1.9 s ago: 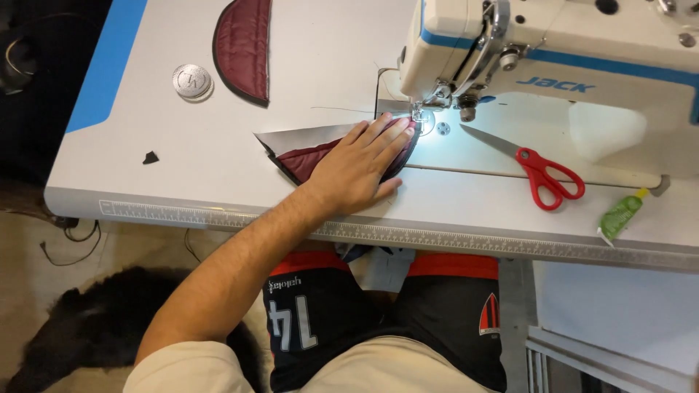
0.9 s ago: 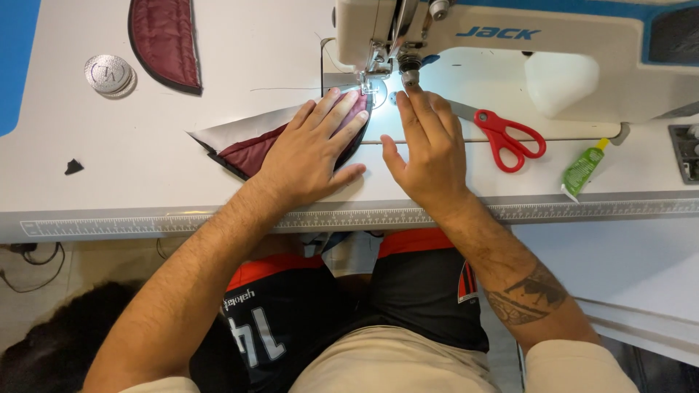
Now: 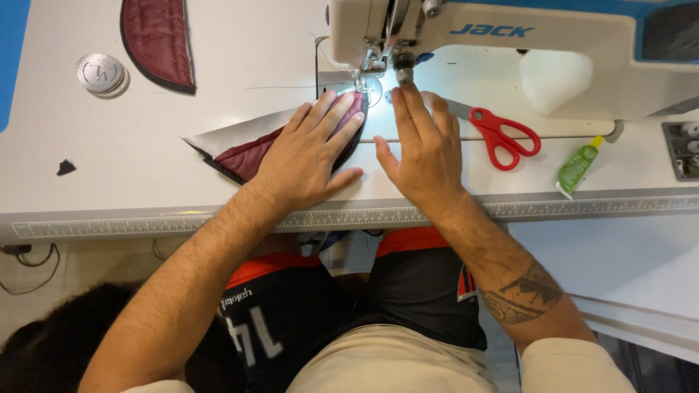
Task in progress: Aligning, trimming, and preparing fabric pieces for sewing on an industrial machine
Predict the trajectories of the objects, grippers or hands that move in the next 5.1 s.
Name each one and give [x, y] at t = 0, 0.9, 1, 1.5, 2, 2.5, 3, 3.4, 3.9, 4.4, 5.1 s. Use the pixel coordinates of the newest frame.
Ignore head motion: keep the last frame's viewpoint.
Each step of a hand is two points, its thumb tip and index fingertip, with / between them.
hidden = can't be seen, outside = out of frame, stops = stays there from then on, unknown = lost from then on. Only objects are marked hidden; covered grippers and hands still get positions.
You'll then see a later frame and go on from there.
maroon quilted half-moon fabric piece with grey lining: [288, 146] [295, 150] [297, 152] [300, 141] [302, 142] [304, 132] [310, 127] [314, 118] [324, 116] [329, 105] [333, 108]
left hand: [363, 172]/[361, 118] [374, 170]/[363, 113] [379, 167]/[363, 110] [344, 156]/[346, 114] [346, 155]/[347, 112] [354, 140]/[345, 91] [346, 141]/[343, 87] [355, 123]/[340, 72] [348, 138]/[336, 86] [356, 126]/[335, 76] [353, 135]/[332, 82]
right hand: [378, 134]/[393, 93] [379, 131]/[392, 100] [378, 130]/[391, 100] [360, 159]/[355, 141] [357, 160]/[353, 138] [358, 155]/[356, 117] [358, 162]/[351, 128] [358, 156]/[356, 115] [356, 160]/[351, 127] [359, 150]/[358, 115] [359, 156]/[354, 124]

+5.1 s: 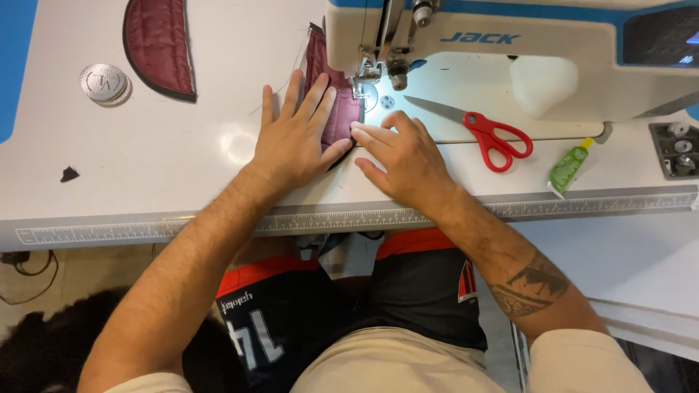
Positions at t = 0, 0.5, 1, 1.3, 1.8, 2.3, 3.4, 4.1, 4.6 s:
maroon quilted half-moon fabric piece with grey lining: [331, 111] [331, 99] [328, 99] [322, 89] [323, 84] [315, 66] [299, 58] [293, 49] [289, 42]
left hand: [351, 137]/[330, 86] [344, 126]/[329, 81] [342, 143]/[326, 86] [349, 130]/[323, 75] [346, 139]/[337, 87] [354, 126]/[330, 72] [344, 133]/[343, 108] [342, 126]/[342, 89] [344, 119]/[341, 84]
right hand: [357, 157]/[352, 127] [356, 161]/[350, 125] [355, 162]/[349, 129] [355, 157]/[353, 117] [356, 157]/[350, 126] [361, 150]/[351, 121] [358, 149]/[354, 125] [365, 147]/[365, 116] [368, 146]/[369, 117]

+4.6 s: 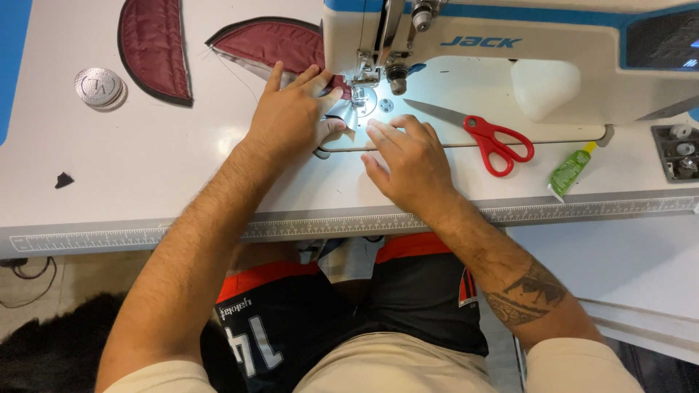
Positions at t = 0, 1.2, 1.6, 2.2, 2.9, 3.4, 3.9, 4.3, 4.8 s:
maroon quilted half-moon fabric piece with grey lining: [286, 49] [277, 72] [330, 176] [339, 177] [338, 182] [335, 166] [330, 166] [328, 160] [327, 142]
left hand: [343, 126]/[339, 91] [244, 58]/[239, 62] [318, 216]/[302, 171] [357, 179]/[345, 123] [366, 199]/[343, 121] [361, 187]/[341, 111] [369, 213]/[336, 132] [367, 204]/[337, 123] [365, 182]/[337, 105]
right hand: [366, 154]/[367, 125] [367, 168]/[361, 151] [356, 183]/[340, 159] [359, 178]/[353, 150] [360, 174]/[355, 139] [355, 168]/[354, 129] [354, 178]/[349, 157] [357, 171]/[351, 148] [356, 164]/[350, 133]

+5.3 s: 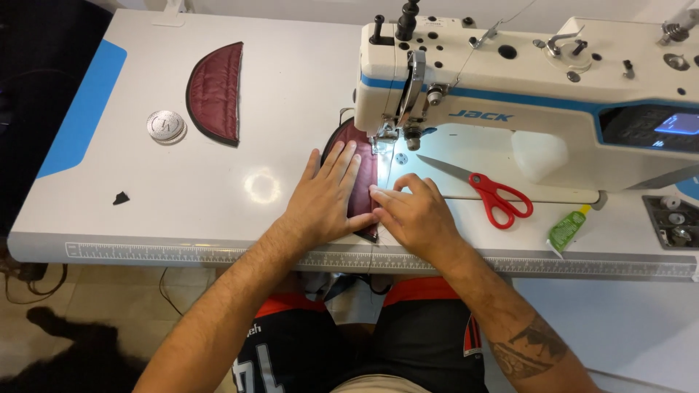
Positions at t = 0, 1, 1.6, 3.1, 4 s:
maroon quilted half-moon fabric piece with grey lining: [351, 179] [348, 154] [347, 154] [352, 131] [354, 113]
left hand: [377, 218]/[357, 157] [379, 193]/[358, 134] [380, 191]/[357, 131] [369, 226]/[361, 179] [379, 210]/[365, 158]
right hand: [373, 208]/[371, 190] [375, 202]/[373, 177] [374, 203]/[368, 182] [368, 216]/[369, 192] [374, 204]/[377, 175]

